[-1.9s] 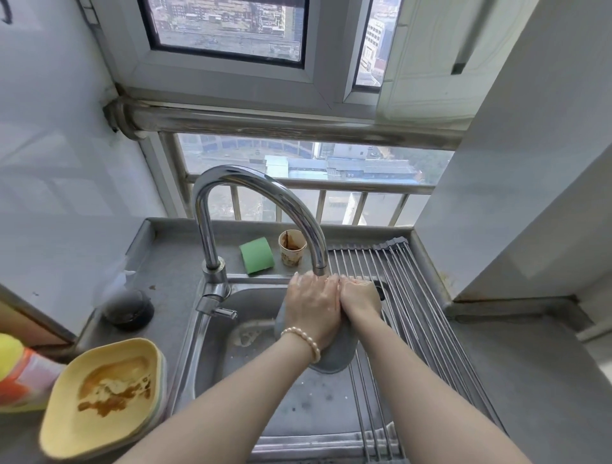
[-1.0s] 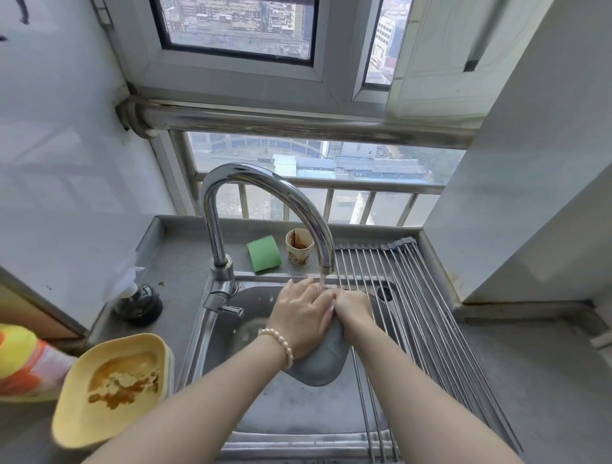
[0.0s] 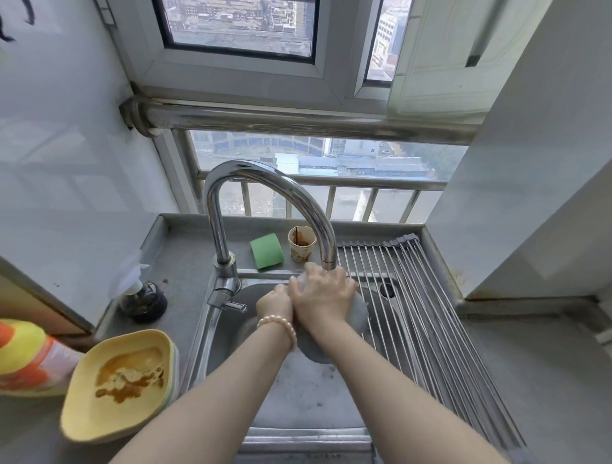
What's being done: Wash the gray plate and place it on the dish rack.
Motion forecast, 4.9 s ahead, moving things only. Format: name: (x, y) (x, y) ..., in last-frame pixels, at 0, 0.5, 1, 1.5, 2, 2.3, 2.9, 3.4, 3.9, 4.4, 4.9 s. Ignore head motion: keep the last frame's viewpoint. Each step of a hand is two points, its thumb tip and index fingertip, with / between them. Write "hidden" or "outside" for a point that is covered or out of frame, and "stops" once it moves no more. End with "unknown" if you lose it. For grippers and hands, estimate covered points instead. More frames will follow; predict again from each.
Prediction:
gray square plate: (330, 323) (303, 300) (321, 316) (300, 292) (316, 318) (315, 325) (302, 316) (342, 298) (316, 289) (306, 301) (299, 300)
right hand: (299, 276)/(308, 275) (320, 276)/(338, 289) (345, 276)/(341, 291) (287, 288)/(306, 262) (350, 278)/(341, 293) (353, 286)/(342, 288) (307, 287)/(321, 313) (306, 295)/(340, 270) (275, 322)/(274, 287) (317, 333)/(329, 298) (331, 350)/(319, 338)

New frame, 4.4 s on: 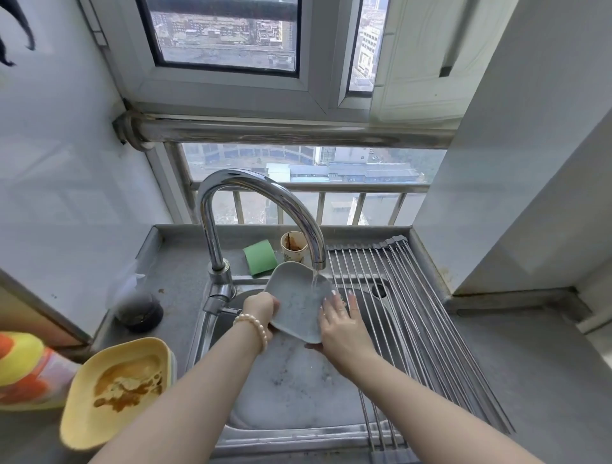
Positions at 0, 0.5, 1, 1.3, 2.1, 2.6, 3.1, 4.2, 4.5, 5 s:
gray square plate: (299, 302) (292, 301) (294, 297) (295, 310) (326, 300) (301, 310) (313, 317) (345, 316) (372, 307) (371, 302)
left hand: (277, 307)/(280, 302) (272, 313)/(271, 296) (277, 302)/(259, 290) (271, 298)/(272, 286) (280, 283)/(311, 304) (273, 289)/(287, 303) (305, 281)/(291, 293) (363, 343)/(313, 287) (391, 329)/(344, 288) (333, 330)/(323, 330)
right hand: (311, 333)/(322, 299) (325, 349)/(313, 337) (297, 347)/(289, 346) (304, 315)/(309, 321) (297, 344)/(289, 315) (294, 331)/(321, 337) (343, 287)/(332, 313) (361, 294)/(365, 294) (387, 292)/(390, 289) (376, 308)/(383, 284)

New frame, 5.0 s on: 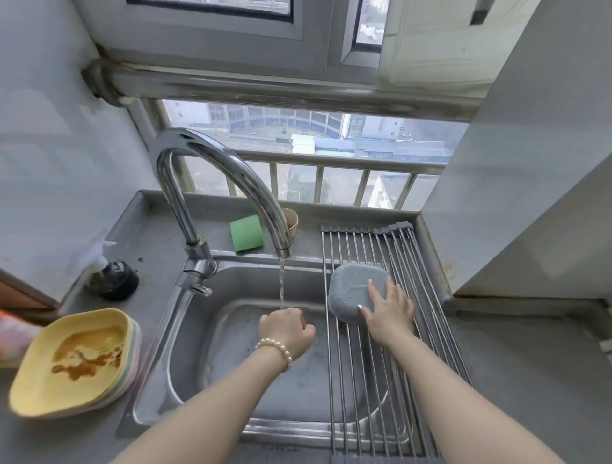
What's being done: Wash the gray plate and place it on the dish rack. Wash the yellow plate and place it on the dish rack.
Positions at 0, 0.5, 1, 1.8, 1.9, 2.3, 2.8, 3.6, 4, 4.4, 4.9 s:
yellow square plate: (72, 362) (72, 362) (72, 362) (72, 362) (72, 362) (72, 362) (103, 345) (229, 316) (234, 322) (230, 323) (242, 313)
chrome faucet handle: (197, 287) (192, 284) (194, 279) (184, 285) stops
left hand: (309, 320)/(299, 319) (231, 300)/(226, 292) (231, 288)/(232, 262) (178, 345)/(184, 341) (164, 339)/(174, 337) (103, 328)/(119, 330) (87, 310)/(97, 292) (190, 300)/(204, 311) (192, 303)/(207, 310) (192, 302)/(210, 308) (198, 294)/(220, 303)
right hand: (361, 300)/(373, 275) (328, 302)/(332, 276) (329, 321)/(336, 301) (336, 327)/(343, 294) (313, 323)/(321, 311) (101, 355)/(141, 366) (156, 338)/(149, 360) (156, 372)/(215, 306) (151, 403)/(192, 344) (174, 386)/(226, 352) (168, 355)/(182, 322)

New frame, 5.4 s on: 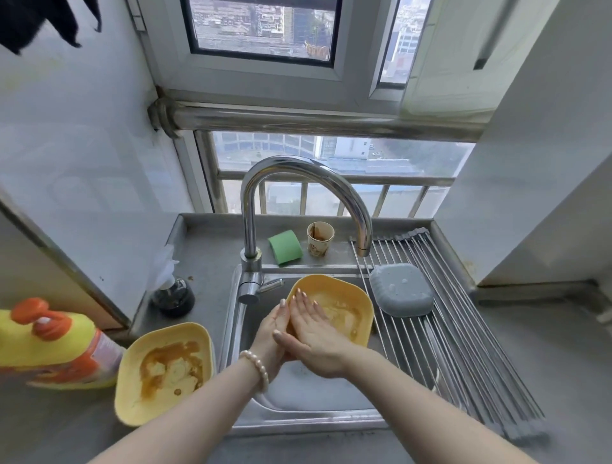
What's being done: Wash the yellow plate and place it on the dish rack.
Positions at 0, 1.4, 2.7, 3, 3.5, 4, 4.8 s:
yellow square plate: (330, 314) (336, 314) (320, 314) (330, 310) (318, 319) (335, 324) (337, 325)
left hand: (287, 299)/(305, 301) (296, 321)/(297, 313) (307, 317)/(308, 304) (323, 322)/(318, 314) (286, 309)/(293, 316) (290, 314)/(286, 291) (293, 295)/(297, 294)
right hand: (273, 332)/(289, 294) (333, 370)/(322, 371) (359, 378)/(346, 368) (346, 392)/(344, 372) (345, 346)/(355, 346) (334, 359)/(332, 323) (350, 330)/(362, 327)

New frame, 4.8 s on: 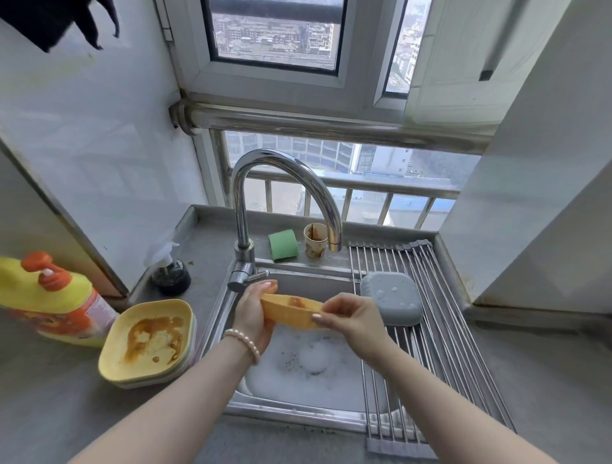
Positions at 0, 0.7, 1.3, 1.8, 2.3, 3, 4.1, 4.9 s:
yellow square plate: (293, 310) (292, 306) (307, 319) (309, 317) (288, 286) (300, 305) (303, 312) (281, 335)
left hand: (270, 284)/(274, 284) (251, 289)/(268, 304) (266, 262)/(279, 289) (308, 273)/(289, 293) (255, 287)/(268, 288) (307, 276)/(274, 281) (268, 289)/(288, 304) (253, 328)/(266, 316)
right hand: (312, 320)/(320, 318) (285, 335)/(279, 302) (302, 268)/(310, 284) (312, 267)/(318, 286) (269, 305)/(274, 283) (332, 263)/(316, 284) (245, 329)/(261, 296) (267, 290)/(266, 267)

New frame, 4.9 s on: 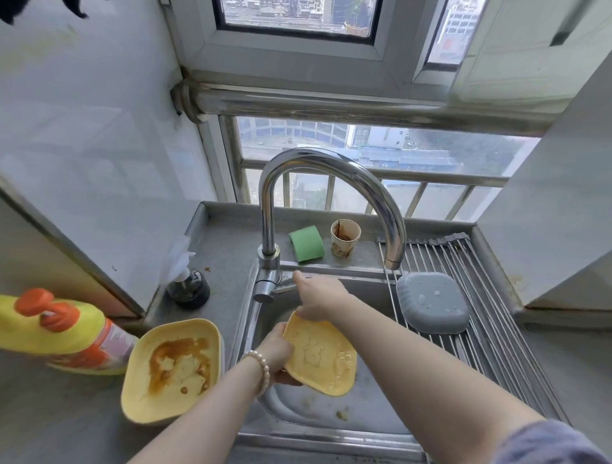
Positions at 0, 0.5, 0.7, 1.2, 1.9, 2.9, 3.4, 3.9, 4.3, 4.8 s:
yellow square plate: (318, 352) (343, 323) (366, 328) (363, 318) (356, 311) (349, 328) (355, 338) (359, 331) (364, 323) (353, 321)
left hand: (287, 345)/(299, 330) (314, 319)/(325, 320) (333, 321)/(343, 322) (329, 308)/(347, 308) (319, 297)/(342, 306) (321, 312)/(326, 310) (360, 310)/(340, 310) (322, 325)/(338, 316) (326, 314)/(339, 315) (328, 315)/(334, 298)
right hand: (300, 303)/(296, 275) (332, 337)/(337, 340) (341, 328)/(365, 304) (332, 323)/(352, 293) (311, 329)/(315, 300) (362, 375)/(352, 375) (382, 365)/(376, 376) (363, 385)/(361, 311) (343, 360)/(324, 315) (364, 317)/(375, 336)

